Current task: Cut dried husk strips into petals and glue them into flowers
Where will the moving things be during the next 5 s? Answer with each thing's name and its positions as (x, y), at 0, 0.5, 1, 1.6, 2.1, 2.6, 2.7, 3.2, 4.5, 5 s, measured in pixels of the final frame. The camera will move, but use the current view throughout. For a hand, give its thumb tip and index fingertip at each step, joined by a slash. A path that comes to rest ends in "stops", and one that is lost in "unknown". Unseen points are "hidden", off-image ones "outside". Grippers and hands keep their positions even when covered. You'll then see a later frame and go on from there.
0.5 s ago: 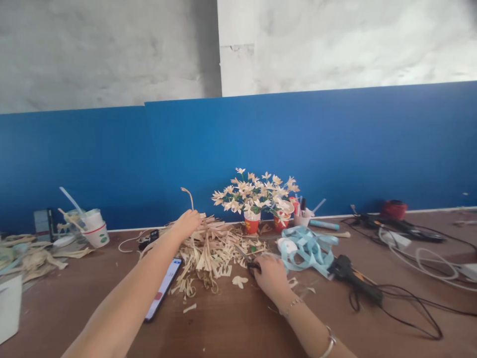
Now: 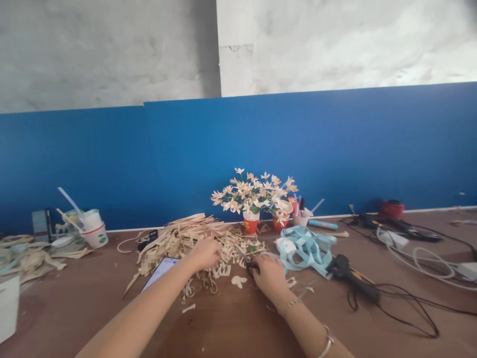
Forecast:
short husk strip piece: hidden hidden (235, 259) (229, 262) (239, 260) (239, 257) (240, 258) (239, 262) (239, 266) (241, 268)
left hand: (219, 256)/(222, 258) (216, 263)/(218, 263) (238, 262)/(238, 263) (220, 253)/(219, 252) (240, 269)/(239, 272) (239, 271)/(237, 255) (235, 273)/(236, 255) (235, 267)/(239, 272) (244, 270)/(243, 278) (245, 275)/(243, 280)
right hand: (257, 269)/(254, 267) (254, 265)/(250, 263) (239, 268)/(236, 259) (241, 265)/(245, 272) (239, 269)/(234, 273) (242, 261)/(243, 266) (245, 257)/(247, 264) (243, 260)/(246, 265) (237, 266)/(246, 280) (241, 259)/(248, 279)

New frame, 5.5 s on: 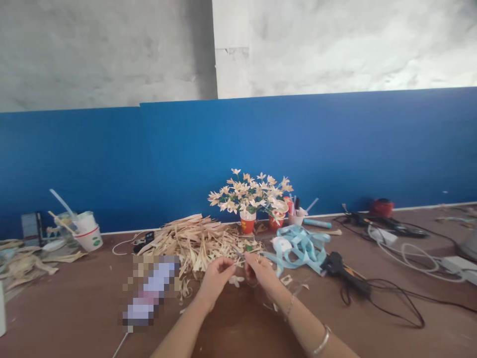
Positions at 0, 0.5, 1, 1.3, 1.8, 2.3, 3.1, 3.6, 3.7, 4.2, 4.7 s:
black-handled scissors: hidden hidden (248, 265) (248, 262) (249, 258) (237, 272) (249, 263) (251, 261) (251, 262) (249, 265) hidden
short husk strip piece: (238, 263) (229, 259) (215, 251) (216, 252) (207, 248) (206, 248) (218, 256) (221, 256) (222, 256) (226, 258) (235, 261)
left hand: (237, 267)/(235, 268) (223, 254)/(219, 255) (219, 250)/(217, 254) (222, 251)/(221, 258) (215, 249)/(213, 248) (215, 251)/(212, 253) (223, 255)/(225, 260) (224, 254)/(224, 258) (225, 255)/(224, 260) (226, 255)/(227, 262) (232, 263)/(233, 264)
right hand: (245, 251)/(247, 271) (239, 258)/(242, 274) (253, 264)/(250, 262) (256, 267)/(251, 260) (246, 263)/(245, 251) (237, 274)/(236, 282) (240, 260)/(243, 260) (256, 270)/(254, 261) (255, 269)/(252, 259) (237, 262)/(237, 269) (237, 268)/(237, 275)

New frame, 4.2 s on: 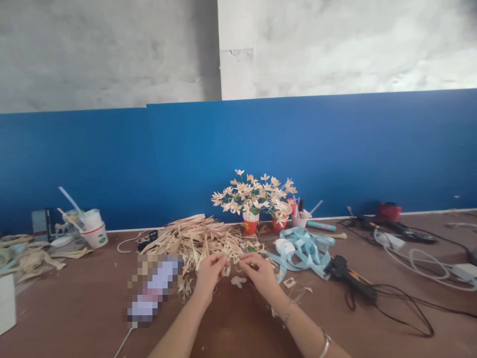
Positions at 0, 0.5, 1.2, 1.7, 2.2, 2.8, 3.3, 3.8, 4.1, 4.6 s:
short husk strip piece: (229, 259) (237, 262) (232, 262) (234, 264) (236, 268) (242, 265) (239, 260) (239, 265) (238, 267) (238, 262)
left hand: (228, 256)/(229, 263) (234, 264)/(236, 265) (230, 257)/(229, 262) (236, 264)/(233, 271) (239, 272)/(238, 275) (242, 269)/(244, 270) (236, 265)/(237, 269) (235, 269)/(237, 271) (236, 269)/(238, 272) (231, 266)/(234, 269)
right hand: (240, 263)/(239, 270) (240, 269)/(240, 276) (239, 263)/(240, 278) (238, 273)/(236, 276) (238, 272)/(237, 279) (243, 265)/(246, 267) (244, 264)/(242, 261) (243, 269)/(241, 272) (237, 268)/(241, 272) (248, 264)/(242, 258)

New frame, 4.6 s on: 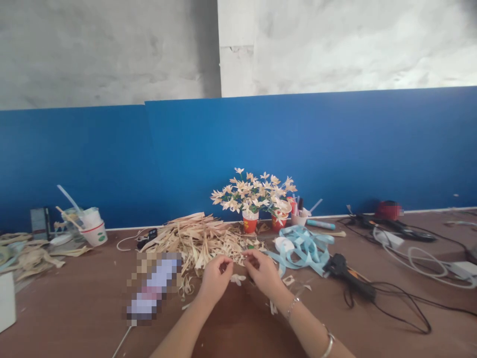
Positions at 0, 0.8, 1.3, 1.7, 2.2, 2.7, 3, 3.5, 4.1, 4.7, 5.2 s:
black hot glue gun: (348, 275) (348, 275) (348, 275) (348, 275) (348, 275) (348, 275) (348, 275) (348, 275) (348, 275) (341, 269) (302, 249)
short husk strip piece: (238, 260) (238, 262) (238, 262) (239, 262) (237, 256) (237, 262) (239, 261) (242, 262) (243, 271) stops
left hand: (231, 263)/(233, 267) (234, 266)/(238, 269) (233, 266)/(237, 269) (233, 266)/(236, 270) (235, 260)/(237, 265) (240, 265)/(242, 270) (244, 266)/(243, 271) (241, 269)/(242, 275) (242, 273)/(244, 278) (244, 271)/(244, 277) (247, 272)/(247, 278)
right hand: (247, 262)/(242, 256) (247, 265)/(240, 254) (248, 261)/(241, 255) (250, 259)/(243, 253) (236, 266)/(239, 255) (241, 263)/(238, 265) (244, 259)/(244, 268) (247, 257)/(248, 265) (271, 251)/(272, 259) (351, 279)/(350, 271) (290, 257)/(291, 254)

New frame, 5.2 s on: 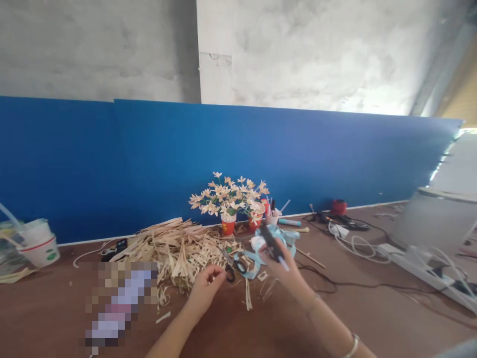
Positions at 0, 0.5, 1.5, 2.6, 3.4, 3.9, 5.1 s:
black hot glue gun: (272, 246) (234, 250) (238, 251) (237, 252) (225, 265) (224, 268) (228, 271)
short husk strip piece: (223, 272) (222, 270) (215, 280) (214, 281) (206, 261) (207, 261) (209, 265)
left hand: (225, 273)/(225, 279) (225, 271)/(228, 273) (222, 275)/(225, 280) (222, 274)/(225, 277) (208, 259)/(210, 264) (208, 260)/(212, 264) (210, 265)/(213, 268)
right hand: (264, 254)/(265, 251) (225, 265)/(230, 259) (230, 259)/(235, 255) (229, 260)/(234, 258) (225, 274)/(225, 275) (223, 274)/(224, 279) (228, 279)/(229, 280)

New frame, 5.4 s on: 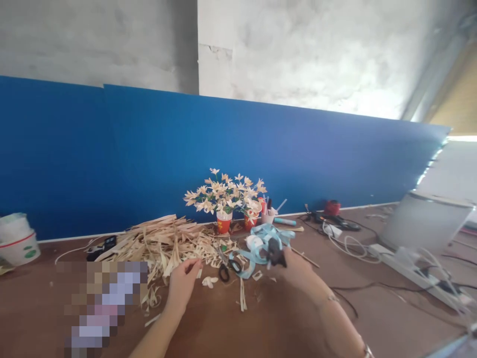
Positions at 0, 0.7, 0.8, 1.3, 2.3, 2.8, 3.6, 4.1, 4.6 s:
black hot glue gun: (276, 254) (300, 263) stops
short husk strip piece: (200, 265) (201, 262) (201, 263) (204, 264) (210, 267) stops
left hand: (200, 262)/(202, 263) (201, 262)/(204, 264) (202, 263)/(205, 265) (205, 264)/(208, 268) (209, 269)/(213, 274) (208, 269)/(212, 272) (211, 269)/(212, 266) (210, 268)/(213, 269) (211, 270)/(214, 272)
right hand: (279, 267)/(279, 261) (223, 272)/(218, 274) (219, 278)/(213, 278) (221, 273)/(216, 273) (218, 265)/(215, 266) (220, 264)/(215, 257) (217, 261)/(215, 264) (218, 259)/(217, 265) (219, 259)/(220, 266)

